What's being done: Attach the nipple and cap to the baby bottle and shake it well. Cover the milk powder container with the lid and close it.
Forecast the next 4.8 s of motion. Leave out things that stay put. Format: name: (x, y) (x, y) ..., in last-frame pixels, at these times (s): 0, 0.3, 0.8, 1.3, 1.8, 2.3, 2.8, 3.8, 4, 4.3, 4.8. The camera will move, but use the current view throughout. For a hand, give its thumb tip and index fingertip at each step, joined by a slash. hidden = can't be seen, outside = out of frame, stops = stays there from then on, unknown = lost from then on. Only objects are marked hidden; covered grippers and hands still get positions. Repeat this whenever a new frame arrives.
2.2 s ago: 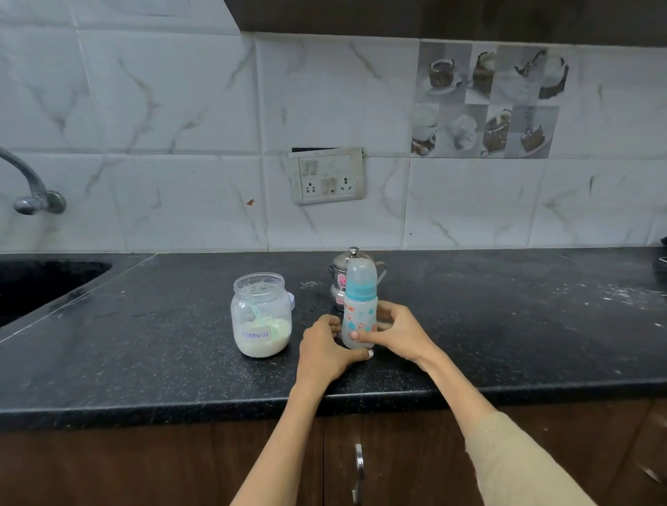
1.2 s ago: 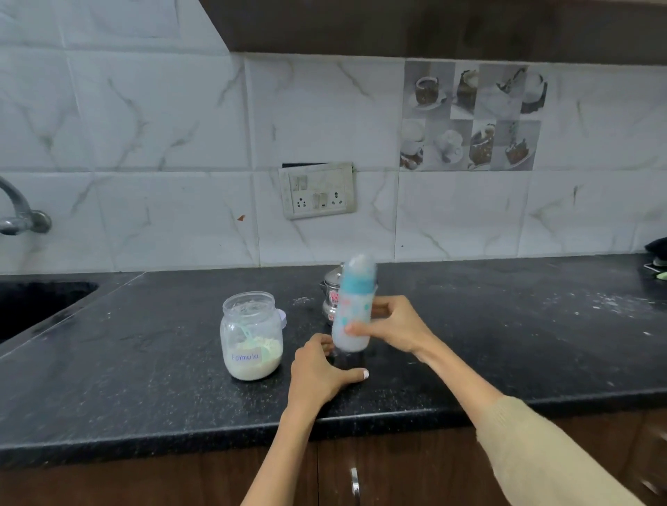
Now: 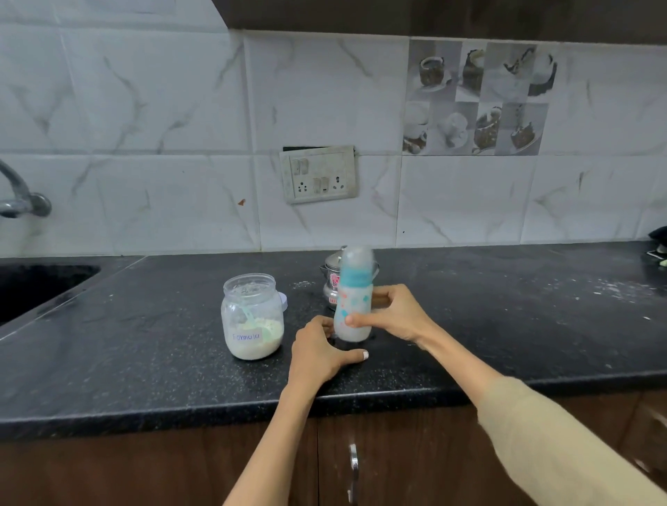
baby bottle with teal collar: (354, 295) (364, 286) (357, 295) (355, 295) (359, 288) (356, 299) (347, 307) (402, 276) (403, 269) stops
left hand: (368, 354)/(336, 322) (369, 353)/(335, 321) (367, 353)/(333, 322) (368, 352)/(334, 321) (368, 352)/(333, 321) (368, 351)/(336, 320) (359, 345)/(336, 317) (361, 353)/(336, 318) (363, 351)/(337, 314) (364, 349)/(341, 317) (285, 337)/(224, 306)
right hand: (349, 321)/(351, 296) (353, 313)/(355, 290) (353, 315)/(354, 292) (350, 314)/(351, 291) (354, 309)/(354, 288) (351, 323)/(353, 297) (346, 333)/(350, 306) (403, 299)/(405, 282) (404, 294)/(406, 277) (421, 282)/(434, 265) (320, 307)/(333, 274)

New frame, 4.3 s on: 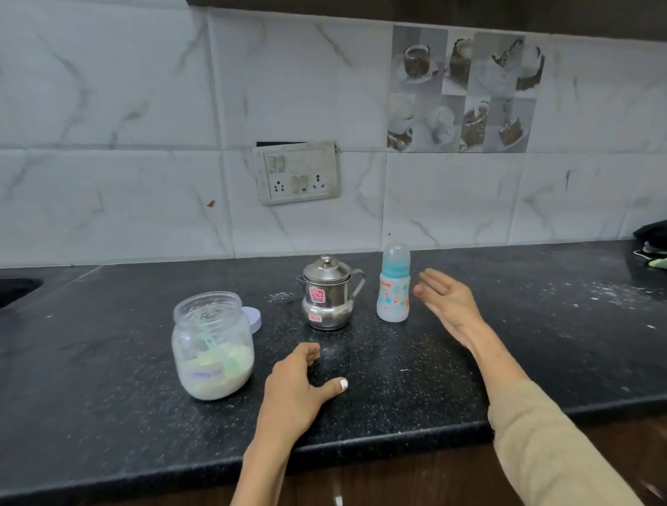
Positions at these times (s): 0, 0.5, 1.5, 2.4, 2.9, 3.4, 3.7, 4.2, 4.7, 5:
lavender jar lid: (249, 319) hidden hidden (203, 277) (199, 309) stops
left hand: (348, 379)/(320, 339) (245, 380)/(165, 341) (213, 410)/(201, 346) (214, 406)/(203, 344) (214, 410)/(206, 344) (214, 407)/(204, 344) (226, 383)/(208, 342) (220, 386)/(208, 342) stops
right hand: (412, 293)/(425, 272) (292, 335)/(309, 290) (262, 306)/(256, 298) (215, 296)/(181, 258) (228, 326)/(173, 304) (221, 328)/(165, 305) (223, 331)/(170, 304) (236, 328)/(159, 314) (240, 321)/(162, 320) (244, 317)/(161, 322)

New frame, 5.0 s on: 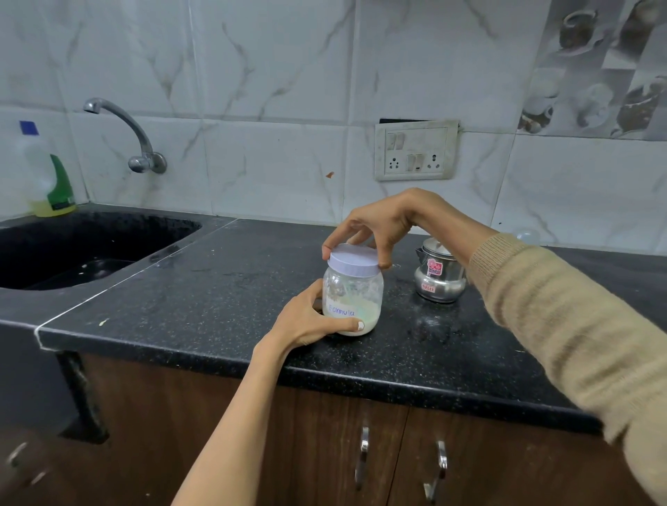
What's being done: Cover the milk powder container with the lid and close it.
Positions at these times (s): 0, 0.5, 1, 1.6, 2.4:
clear milk powder jar: (352, 296) (355, 299) (355, 298) (352, 284) (348, 261)
lavender jar lid: (354, 260) (357, 262) (358, 262) (354, 250) (349, 233)
left hand: (361, 324)/(346, 287) (359, 326)/(351, 289) (357, 324)/(337, 276) (325, 283)/(335, 280) (321, 263)/(312, 250)
right hand: (386, 270)/(326, 262) (357, 284)/(333, 255) (362, 332)/(373, 279) (362, 308)/(372, 279) (357, 283)/(369, 262)

